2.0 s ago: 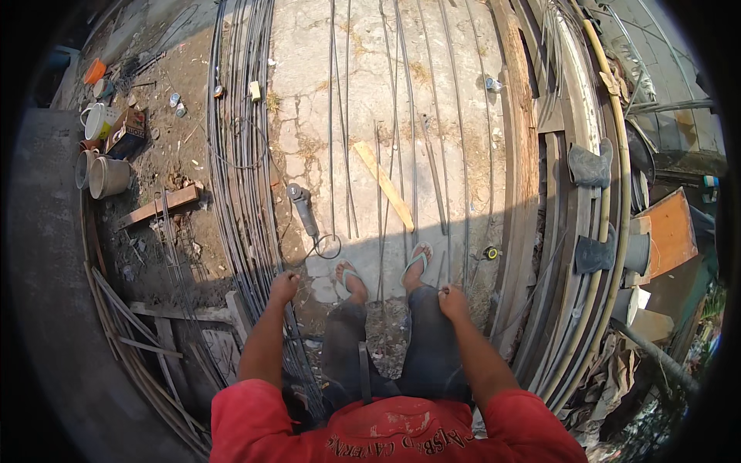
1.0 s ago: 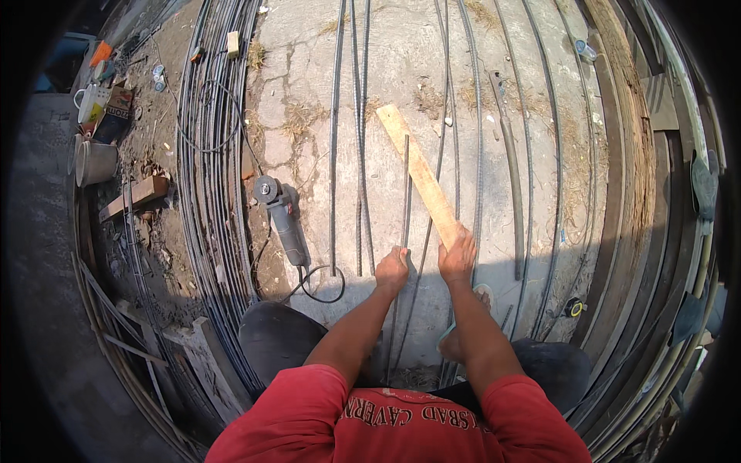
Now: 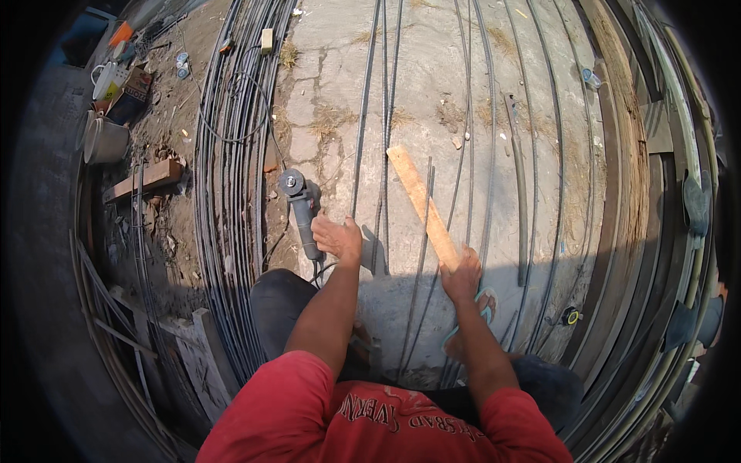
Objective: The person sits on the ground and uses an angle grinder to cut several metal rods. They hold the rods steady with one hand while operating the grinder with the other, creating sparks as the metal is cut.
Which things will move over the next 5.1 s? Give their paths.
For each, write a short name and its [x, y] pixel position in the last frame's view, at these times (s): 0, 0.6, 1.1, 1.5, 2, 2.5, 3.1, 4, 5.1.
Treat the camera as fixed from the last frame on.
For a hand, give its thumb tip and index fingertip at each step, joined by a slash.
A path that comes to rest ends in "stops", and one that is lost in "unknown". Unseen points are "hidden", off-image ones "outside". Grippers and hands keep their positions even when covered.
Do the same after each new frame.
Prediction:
grey corded angle grinder: [302, 212] [316, 207] [563, 281] [547, 309] [563, 311] [573, 222] [568, 182] [540, 217] [479, 201]
left hand: [345, 217]/[319, 211] [342, 239]/[335, 236] [407, 182]/[419, 162] [402, 197]/[411, 173] [388, 213]/[383, 181] [420, 315]/[416, 322] [401, 211]/[391, 184] [489, 234]/[485, 227] [468, 262]/[456, 260]
right hand: [444, 266]/[466, 244] [368, 239]/[384, 219] [556, 266]/[549, 264] [538, 307]/[531, 300] [537, 313]/[535, 300] [570, 186]/[563, 185] [576, 144]/[547, 145] [531, 176]/[525, 186] [487, 148]/[483, 165]

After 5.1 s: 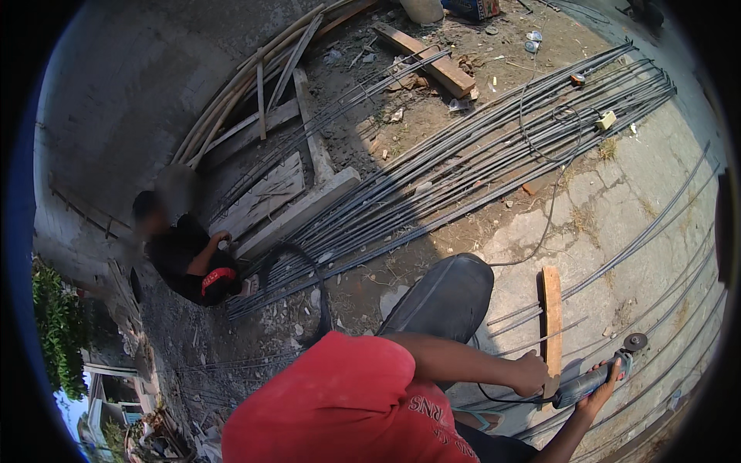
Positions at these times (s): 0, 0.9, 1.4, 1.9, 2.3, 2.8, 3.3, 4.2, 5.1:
grey corded angle grinder: [595, 377] [586, 373] [588, 370] [584, 375] [574, 379] [569, 366] [569, 360] [575, 358] [574, 362]
short steel rebar rod: [492, 359] [492, 359] [492, 359] [492, 359] [492, 359] [492, 359] [492, 359] hidden [511, 351]
left hand: [538, 394]/[533, 384] [528, 389]/[530, 382] [522, 385]/[527, 378] [520, 383]/[527, 377] [508, 381]/[510, 376] [558, 382]/[553, 377] [547, 392]/[558, 377] [554, 393]/[564, 376] [566, 347]/[553, 360]
right hand: [621, 359]/[608, 363] [595, 363]/[592, 361] [596, 360]/[593, 358] [599, 365]/[597, 360] [592, 365]/[584, 368] [577, 351]/[572, 351] [578, 347]/[573, 349] [600, 358]/[580, 346] [587, 351]/[583, 352]

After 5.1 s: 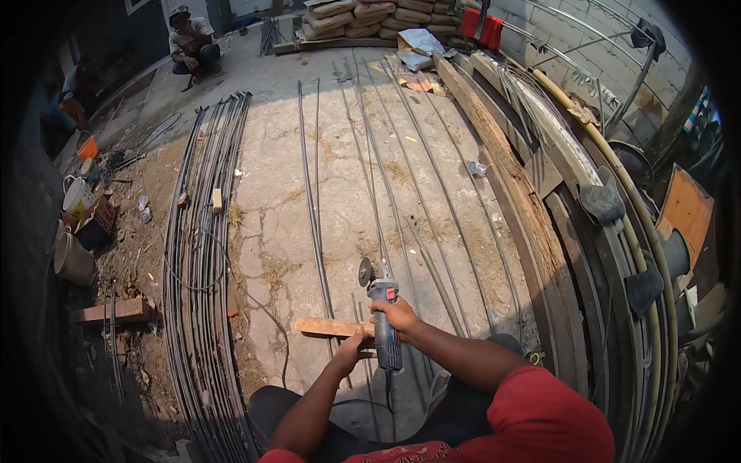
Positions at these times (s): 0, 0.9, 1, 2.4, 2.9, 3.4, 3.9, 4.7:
grey corded angle grinder: [384, 318] [441, 337] [440, 336] [405, 343] [401, 344] stops
short steel rebar rod: [367, 370] [378, 380] [380, 380] [381, 386] stops
left hand: [366, 327]/[381, 335] [375, 367]/[380, 373] [376, 368]/[380, 374] [373, 367]/[380, 375] [373, 364]/[380, 371] stops
right hand: [376, 306]/[378, 308] [430, 337]/[435, 328] [427, 335]/[432, 326] [395, 343]/[400, 333] [391, 345]/[397, 334] stops

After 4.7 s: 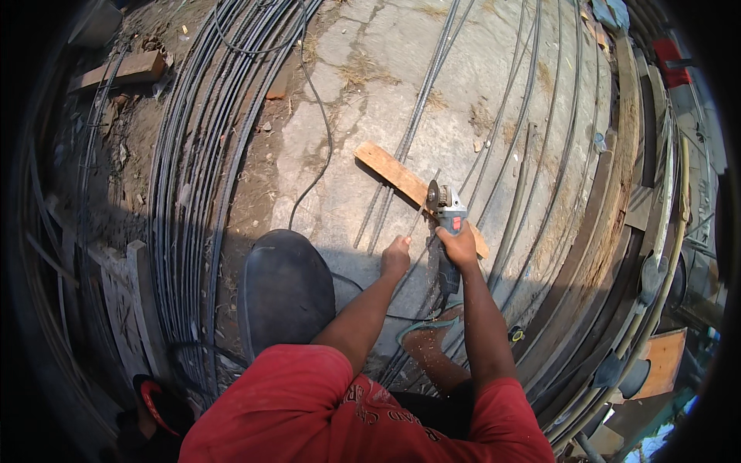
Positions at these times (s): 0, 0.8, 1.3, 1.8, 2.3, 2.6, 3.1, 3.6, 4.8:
right hand: [440, 228]/[451, 221] [440, 230]/[451, 222] [440, 232]/[451, 222] [438, 238]/[449, 227] [438, 233]/[449, 223] [441, 235]/[450, 225] [444, 242]/[451, 231] [445, 233]/[454, 225] [446, 234]/[454, 227]

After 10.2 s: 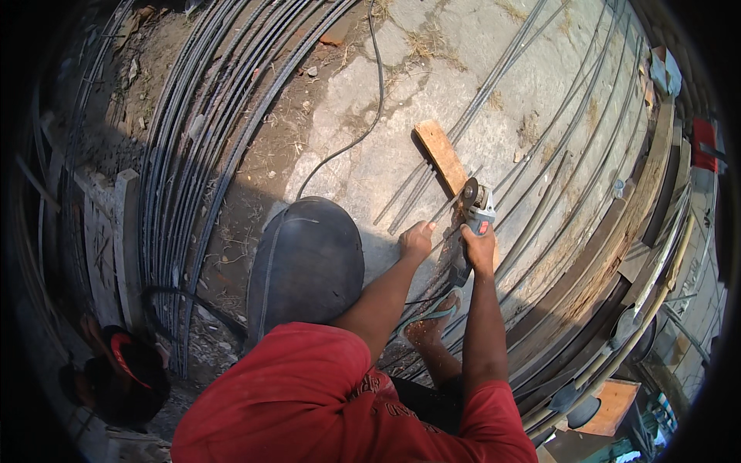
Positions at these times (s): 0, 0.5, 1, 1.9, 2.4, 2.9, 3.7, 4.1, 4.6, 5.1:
grey corded angle grinder: [472, 230] [473, 231] [475, 228] [474, 230] [491, 227] [539, 252] [543, 233] [540, 209] [512, 206] [534, 200]
short steel rebar rod: [416, 242] [415, 242] [416, 239] [415, 237] [407, 233] [394, 231] [436, 196] [426, 212] [424, 220] [413, 228]
left hand: [434, 223]/[427, 230] [433, 222]/[427, 228] [434, 220]/[427, 226] [432, 218]/[427, 225] [421, 211]/[416, 216] [409, 213]/[406, 221] [453, 174]/[439, 176] [448, 195]/[439, 193] [509, 253]/[485, 237] [432, 198]/[425, 194]
right hand: [467, 226]/[475, 221] [465, 227]/[474, 220] [467, 222]/[477, 216] [465, 226]/[474, 219] [509, 216]/[490, 211] [544, 243]/[543, 238] [555, 226]/[545, 219] [562, 201]/[537, 193] [541, 202]/[511, 198] [527, 202]/[530, 188]

